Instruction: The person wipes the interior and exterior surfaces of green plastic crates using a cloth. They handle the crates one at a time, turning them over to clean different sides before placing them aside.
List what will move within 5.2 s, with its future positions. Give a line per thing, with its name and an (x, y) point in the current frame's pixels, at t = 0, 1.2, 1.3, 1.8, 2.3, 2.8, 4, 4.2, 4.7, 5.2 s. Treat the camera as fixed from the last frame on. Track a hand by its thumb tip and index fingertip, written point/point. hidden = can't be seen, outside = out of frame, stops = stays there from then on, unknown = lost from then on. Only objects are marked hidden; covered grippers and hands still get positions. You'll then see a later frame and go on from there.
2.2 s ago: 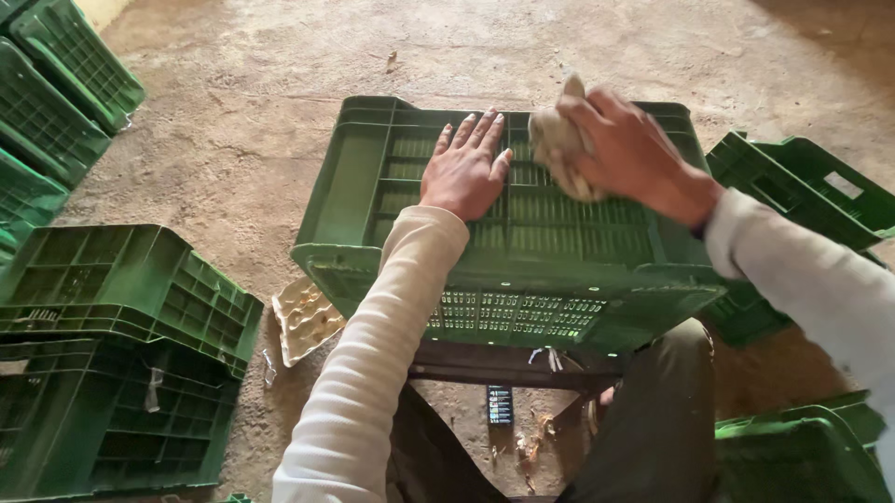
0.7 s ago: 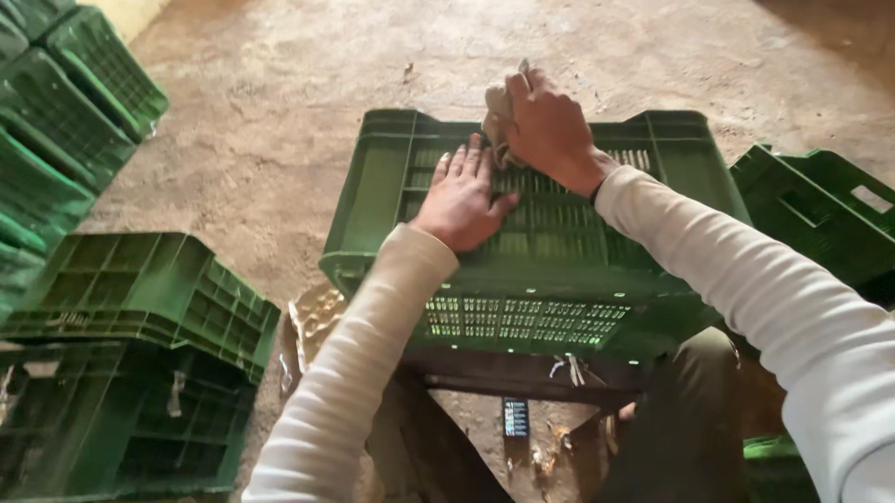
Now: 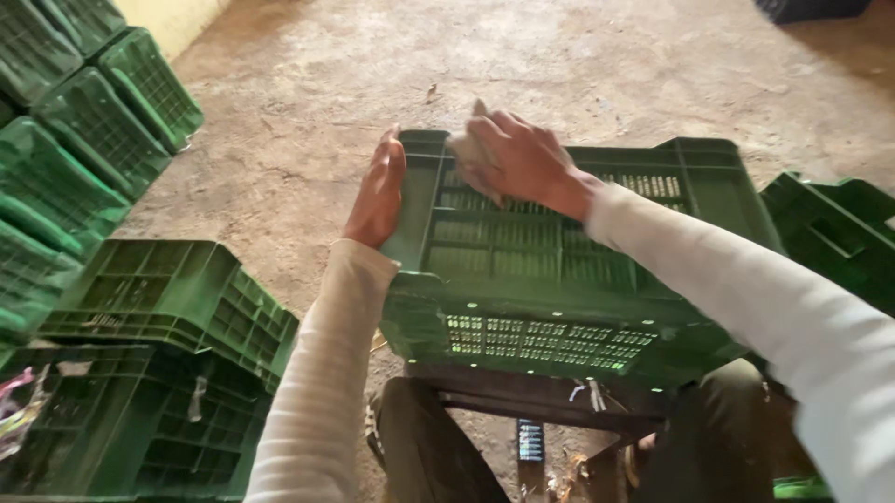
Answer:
beige cloth: (475, 156) (389, 225) (398, 232) (657, 200) (635, 200) (580, 194) (750, 210) (738, 156) (694, 214) (556, 228)
left hand: (395, 141)/(394, 123) (314, 140)/(376, 133) (320, 142)/(376, 135) (462, 172)/(430, 143) (537, 184)/(487, 134) (529, 185)/(484, 141) (524, 181)/(486, 138) (523, 180)/(483, 139) (501, 176)/(485, 140) (493, 173)/(489, 138)
right hand: (464, 164)/(469, 128) (390, 233)/(389, 206) (394, 258)/(392, 217) (642, 186)/(664, 151) (608, 225)/(635, 175) (564, 206)/(586, 180) (732, 204)/(748, 168) (718, 146)/(729, 109) (680, 248)/(695, 204) (560, 252)/(548, 210)

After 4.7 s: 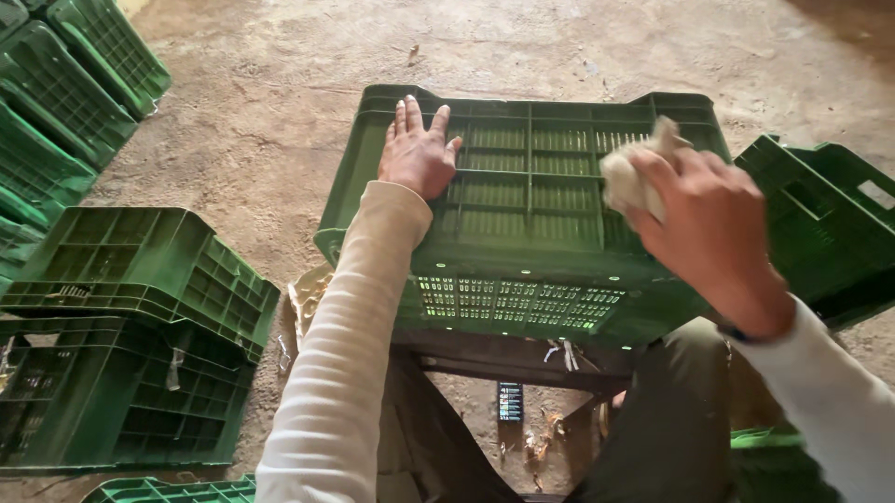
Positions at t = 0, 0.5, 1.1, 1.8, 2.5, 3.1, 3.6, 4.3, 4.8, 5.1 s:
green plastic crate: (536, 222) (543, 223) (550, 227) (544, 224) (557, 228) (546, 225) (541, 216) (552, 212) stops
beige cloth: (638, 173) (497, 188) (377, 99) (342, 133) (460, 223) (400, 240) (716, 260) (700, 133) (757, 186) (736, 135)
left hand: (457, 140)/(442, 102) (449, 136)/(446, 100) (346, 109)/(354, 99) (241, 111)/(308, 88) (314, 89)/(350, 92) (333, 103)/(372, 103) (367, 108)/(371, 109) (375, 119)/(345, 100) (392, 134)/(351, 103) (393, 132)/(356, 103)
right hand: (624, 208)/(638, 163) (502, 212)/(488, 168) (379, 127)/(372, 92) (337, 148)/(340, 118) (452, 253)/(461, 203) (403, 284)/(397, 239) (716, 307)/(717, 262) (687, 125)/(715, 97) (748, 185)/(785, 156) (730, 128)/(763, 102)

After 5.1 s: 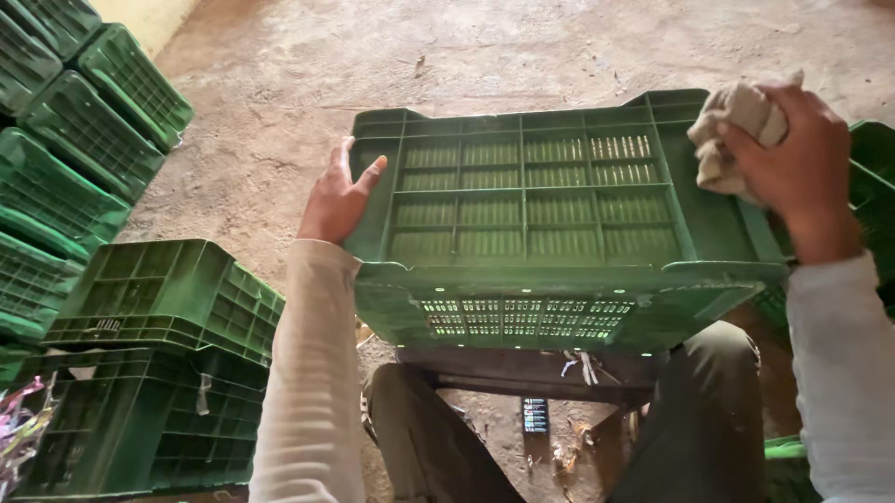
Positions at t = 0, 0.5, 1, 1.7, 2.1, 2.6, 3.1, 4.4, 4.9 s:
green plastic crate: (548, 229) (542, 230) (531, 235) (663, 203) (523, 222) (527, 228) (504, 213) (510, 224) (525, 218)
beige cloth: (737, 136) (772, 208) (689, 113) (886, 165) (701, 185) (666, 131) (657, 130) (410, 130) (442, 185)
left hand: (379, 163)/(344, 138) (377, 164)/(343, 135) (378, 169)/(342, 140) (358, 143)/(360, 136) (369, 153)/(335, 125) (390, 164)/(353, 130) (413, 206)/(385, 148) (400, 191)/(380, 130) (403, 168)/(391, 130)
right hand: (729, 129)/(763, 99) (763, 209)/(795, 172) (671, 112)/(695, 71) (659, 191)/(682, 145) (675, 191)/(699, 150) (658, 139)/(676, 101) (644, 145)/(660, 110) (427, 152)/(412, 117) (447, 204)/(436, 160)

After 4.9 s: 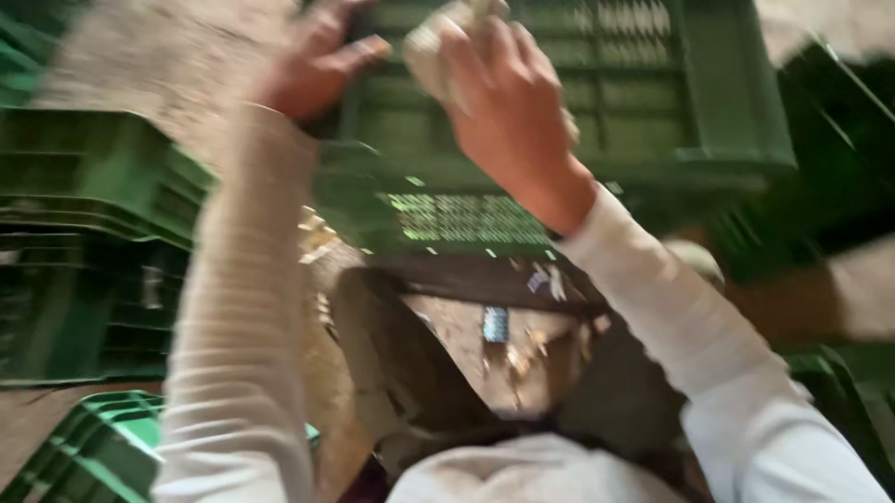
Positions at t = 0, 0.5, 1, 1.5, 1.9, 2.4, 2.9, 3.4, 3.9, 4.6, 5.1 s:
green plastic crate: (531, 119) (508, 103) (507, 115) (506, 128) (499, 114) (495, 118) (489, 127) (498, 121) (505, 136) (521, 135) (512, 137)
beige cloth: (445, 53) (426, 36) (391, 36) (357, 35) (553, 57) outside (277, 6) (360, 58) (450, 116) (531, 74) (571, 26)
left hand: (393, 39)/outside (331, 26)/(326, 5) unknown
right hand: (448, 82)/(440, 14) (413, 44)/(421, 11) unknown

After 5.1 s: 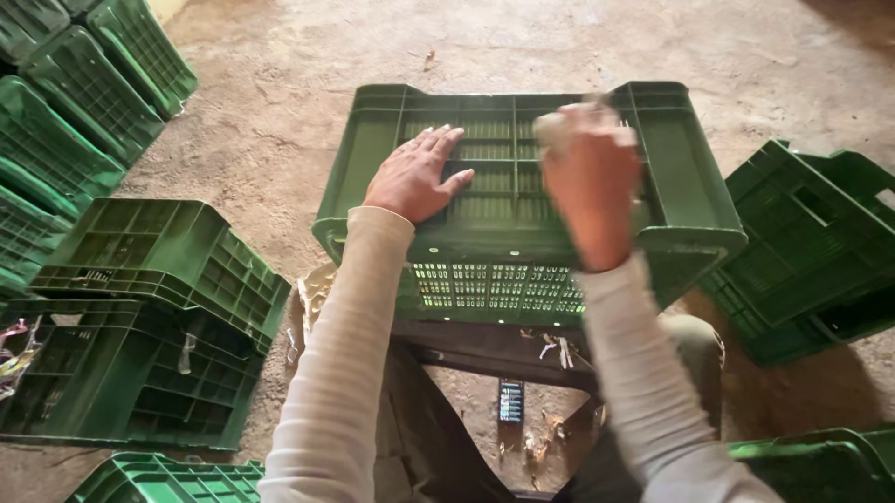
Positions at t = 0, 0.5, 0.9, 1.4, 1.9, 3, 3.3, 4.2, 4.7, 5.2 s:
green plastic crate: (523, 210) (526, 211) (522, 201) (528, 203) (533, 210) (573, 160) (648, 134) (575, 196) (552, 176) (563, 155)
beige cloth: (566, 129) (679, 164) (760, 174) (512, 215) (805, 276) (852, 251) (771, 225) (629, 351) (856, 261) (767, 85)
left hand: (469, 176)/(457, 129) (464, 179)/(457, 134) (464, 174)/(455, 130) (462, 168)/(455, 126) (461, 133)/(465, 101) (383, 246)/(404, 221) (450, 225)/(480, 210) (605, 116)/(555, 77) (596, 37)/outside (635, 27)/outside
right hand: (549, 142)/(560, 113) (665, 157)/(671, 129) (741, 189)/(778, 153) (491, 235)/(491, 217) (843, 275)/outside (767, 257)/outside (661, 249)/(755, 216) (603, 362)/(629, 311) (762, 293)/(869, 241) (747, 108)/(813, 49)

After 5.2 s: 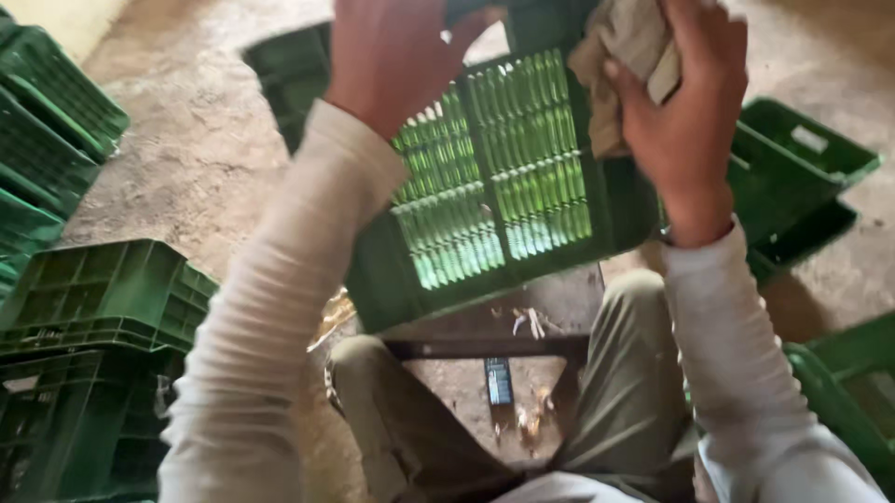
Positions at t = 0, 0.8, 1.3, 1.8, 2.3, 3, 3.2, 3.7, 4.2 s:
green plastic crate: (468, 154) (451, 202) (454, 213) (445, 209) (442, 217) (436, 211) (439, 208) (447, 206) (439, 211)
beige cloth: (629, 67) (605, 132) (535, 138) (546, 205) (515, 264) (520, 106) (508, 164) (493, 297) (466, 220)
left hand: (504, 29)/(459, 0) (481, 102)/(417, 104) (485, 95)/(441, 114) (484, 97)/(440, 116) (486, 88)/(435, 115) (463, 95)/(433, 113) (464, 94)/(432, 113) (482, 94)/(432, 126) (472, 99)/(431, 121)
right hand: (620, 90)/(656, 32) (580, 142)/(612, 83) (523, 174)/(535, 127) (553, 224)/(537, 187) (519, 298)/(515, 270) (509, 127)/(525, 75) (495, 225)/(502, 172) (488, 338)/(489, 295) (465, 254)/(467, 196)

